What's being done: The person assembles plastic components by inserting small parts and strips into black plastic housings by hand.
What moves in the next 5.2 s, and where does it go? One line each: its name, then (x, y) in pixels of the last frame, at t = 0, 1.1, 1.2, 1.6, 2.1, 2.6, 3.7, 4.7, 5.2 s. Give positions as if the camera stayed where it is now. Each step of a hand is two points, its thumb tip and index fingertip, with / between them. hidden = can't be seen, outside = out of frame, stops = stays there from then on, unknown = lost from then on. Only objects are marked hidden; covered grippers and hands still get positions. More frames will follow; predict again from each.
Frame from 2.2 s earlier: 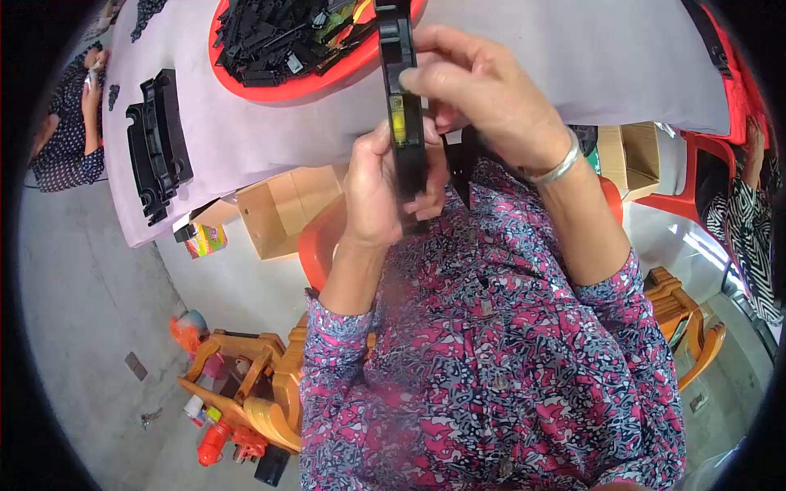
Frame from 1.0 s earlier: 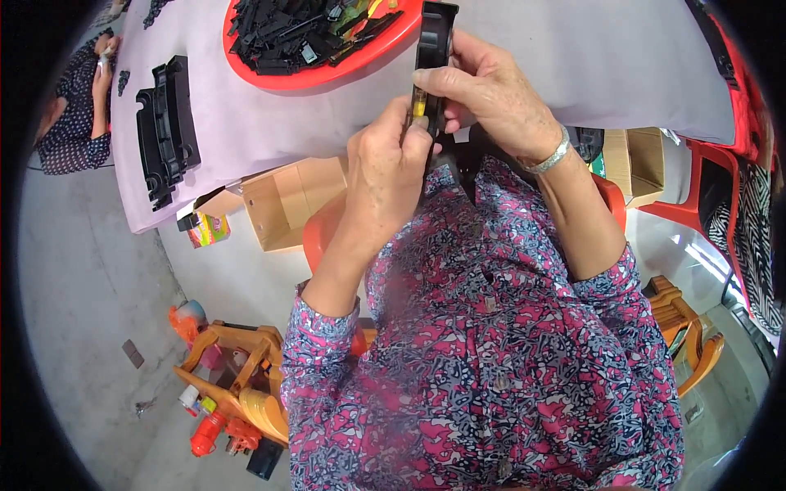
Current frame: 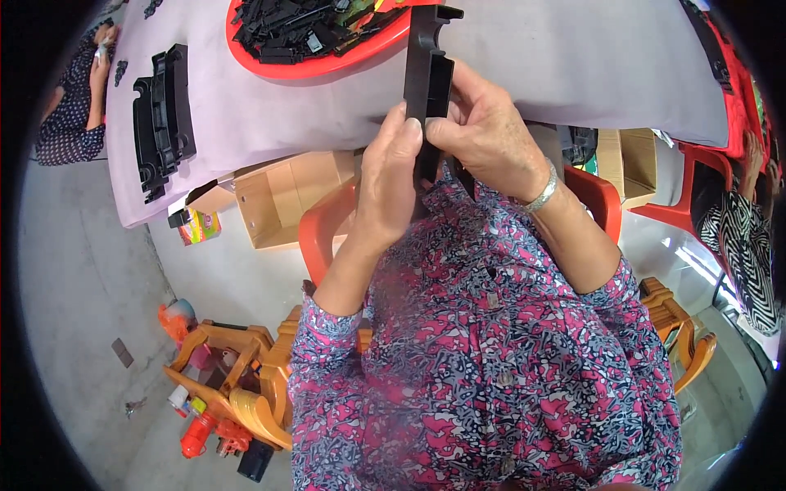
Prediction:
long black plastic level housing with yellow-green vial: (425, 104) (444, 113) (446, 114) (477, 111) (503, 127) (495, 126) (488, 130) (462, 122) (454, 129)
left hand: (407, 114)/(433, 112) (441, 133)/(453, 112) (444, 136)/(452, 115) (481, 148)/(470, 116) (517, 185)/(487, 145) (509, 175)/(491, 148) (507, 178)/(499, 153) (477, 158)/(479, 138) (468, 169)/(467, 151)
right hand: (423, 119)/(416, 93) (439, 112)/(425, 100) (441, 111)/(427, 96) (470, 102)/(443, 85) (491, 157)/(462, 125) (483, 155)/(460, 132) (492, 134)/(469, 127) (527, 22)/(528, 20) outside

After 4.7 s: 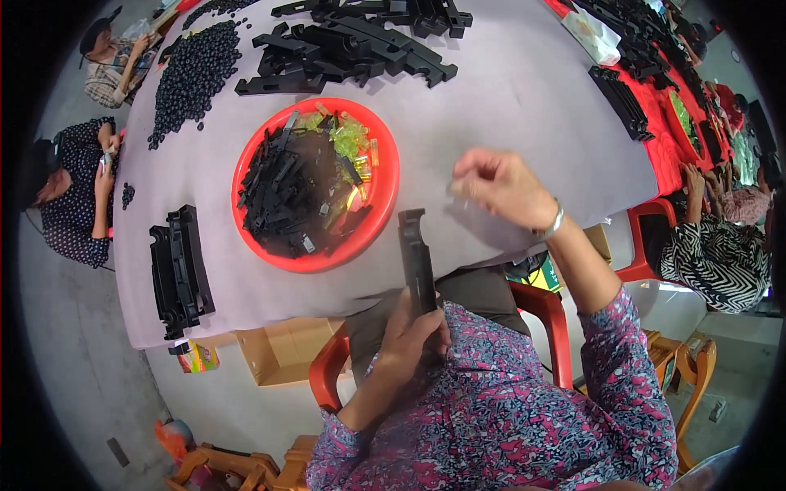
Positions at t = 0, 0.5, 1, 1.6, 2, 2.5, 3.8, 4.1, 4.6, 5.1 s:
long black plastic level housing with yellow-green vial: (421, 285) (416, 291) (419, 287) (423, 268) (418, 265) (418, 268) (412, 266) (407, 261) (406, 267) (393, 271)
small flat black plastic strip: hidden hidden hidden (460, 238) (445, 273) (447, 297) (453, 289) (447, 291) (459, 286) (450, 285)
left hand: (436, 310)/(436, 293) (430, 320)/(428, 305) (434, 315)/(431, 309) (448, 307)/(432, 296) (447, 295)/(430, 285) (450, 299)/(429, 283) (449, 291)/(421, 268) (445, 289)/(420, 266) (387, 272)/(419, 255) (382, 277)/(411, 260)
right hand: (456, 194)/(458, 190) (410, 137)/(414, 139) (365, 164)/(375, 163) (463, 237)/(460, 243) (454, 269)/(452, 278) (461, 294)/(456, 296) (468, 287)/(469, 288) (464, 289)/(470, 295) (473, 283)/(477, 287) (467, 282)/(467, 288)

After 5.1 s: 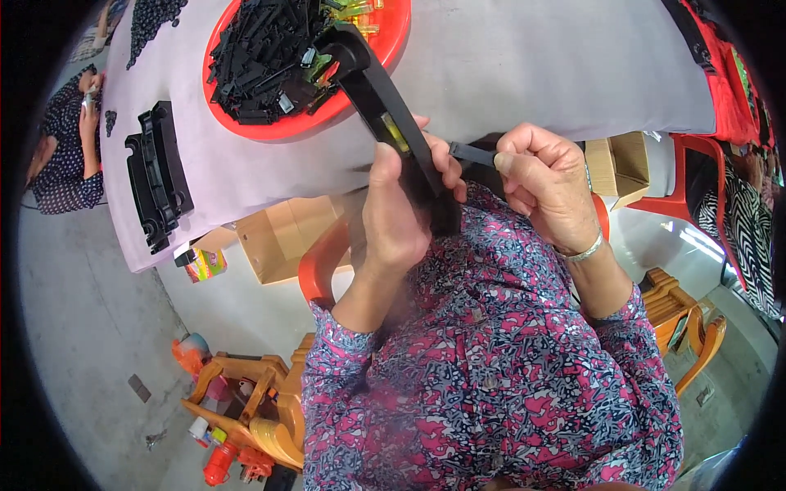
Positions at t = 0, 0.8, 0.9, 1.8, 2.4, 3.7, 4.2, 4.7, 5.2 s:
long black plastic level housing with yellow-green vial: (398, 130) (398, 139) (397, 141) (388, 145) (385, 150) (393, 116) (400, 105) (397, 110) (417, 124)
small flat black plastic strip: (475, 155) (444, 150) (444, 151) (414, 159) (406, 157) (413, 112) (409, 96) (413, 97) (442, 88)
left hand: (380, 135)/(425, 120) (394, 152)/(410, 124) (393, 153)/(409, 125) (415, 160)/(399, 125) (427, 168)/(398, 123) (334, 110)/(391, 95) (373, 127)/(414, 138) (354, 121)/(354, 107) (371, 142)/(372, 129)
right hand: (499, 154)/(499, 163) (463, 157)/(473, 166) (463, 157)/(473, 166) (443, 165)/(446, 170) (435, 160)/(438, 167) (447, 110)/(456, 110) (438, 90)/(447, 88) (445, 88)/(453, 89) (471, 89)/(480, 93)

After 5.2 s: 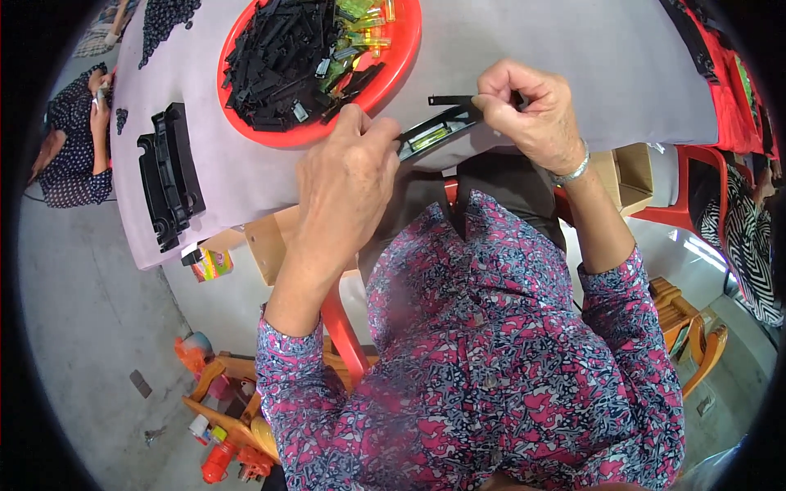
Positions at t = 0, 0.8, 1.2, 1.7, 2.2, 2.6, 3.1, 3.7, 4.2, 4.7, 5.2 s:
long black plastic level housing with yellow-green vial: (430, 135) (446, 159) (450, 149) (455, 148) (453, 146) (461, 146) (462, 147) (461, 147) (466, 147) (466, 150) (470, 153)
small flat black plastic strip: (454, 101) (475, 127) (467, 148) (462, 142) (462, 142) (471, 139) (471, 140) (470, 141) (475, 141) (469, 146) (469, 156)
left hand: (386, 151)/(387, 139) (428, 172)/(438, 181) (426, 172)/(438, 168) (434, 150)/(449, 151) (430, 140)/(439, 161) (440, 145)/(448, 166) (439, 143)/(458, 159) (439, 144)/(458, 164) (448, 149)/(459, 163) (452, 161)/(455, 178) (446, 164)/(447, 176)
right hand: (482, 103)/(491, 107) (496, 119)/(501, 120) (497, 139)/(501, 138) (492, 131)/(494, 137) (490, 131)/(493, 139) (501, 125)/(503, 133) (500, 129)/(504, 136) (496, 130)/(504, 135) (504, 132)/(510, 135) (501, 137)/(503, 136) (492, 141)/(499, 148)

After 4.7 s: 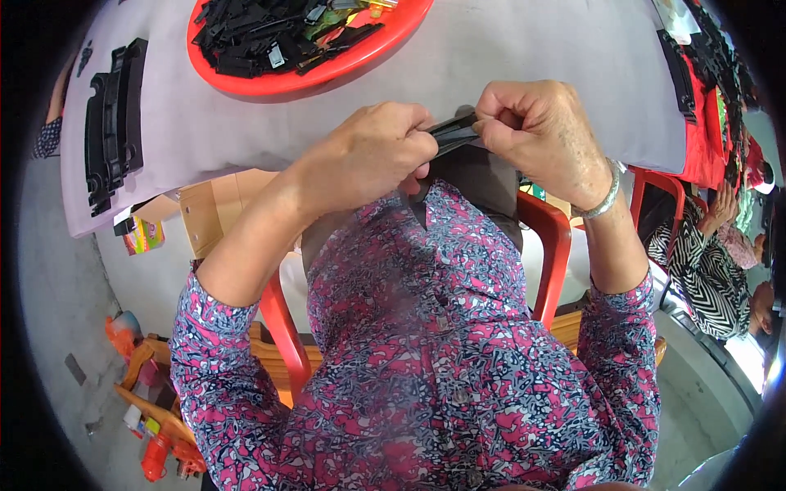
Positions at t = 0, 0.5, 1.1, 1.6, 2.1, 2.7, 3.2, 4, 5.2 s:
long black plastic level housing with yellow-green vial: (450, 134) (452, 138) (457, 140) (460, 142) (460, 142) (463, 141) (463, 141) (473, 140) (471, 141)
small flat black plastic strip: (454, 130) (451, 141) (457, 142) (466, 141) (470, 141) (471, 142) (471, 141) (480, 140) (478, 143)
left hand: (432, 142)/(429, 162) (425, 145)/(420, 159) (425, 152)/(420, 167) (441, 141)/(444, 161) (448, 141)/(446, 160) (447, 146)/(454, 154) (450, 137)/(454, 147) (457, 135)/(459, 159) (459, 140)/(461, 154)

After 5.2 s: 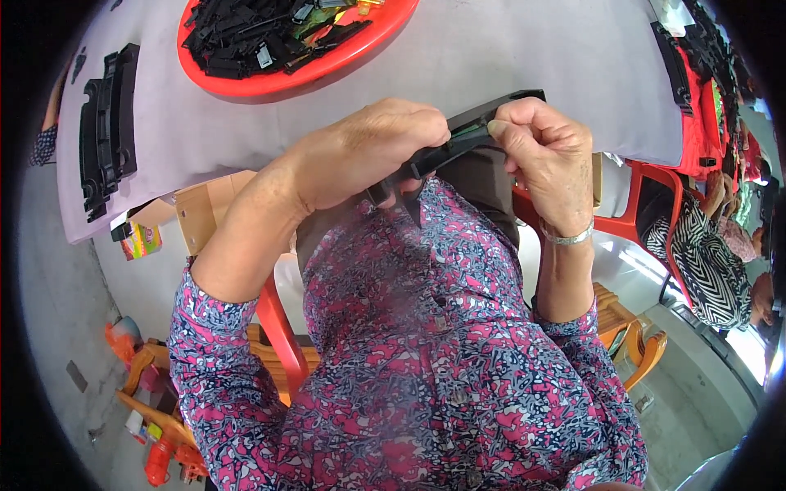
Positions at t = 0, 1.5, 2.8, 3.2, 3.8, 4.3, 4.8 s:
small flat black plastic strip: (469, 137) (453, 133) (446, 134) (454, 132) stops
left hand: (449, 134)/(452, 149) (426, 142)/(416, 159) (419, 142)/(414, 157) (430, 143)/(425, 157) (439, 145)/(428, 160) stops

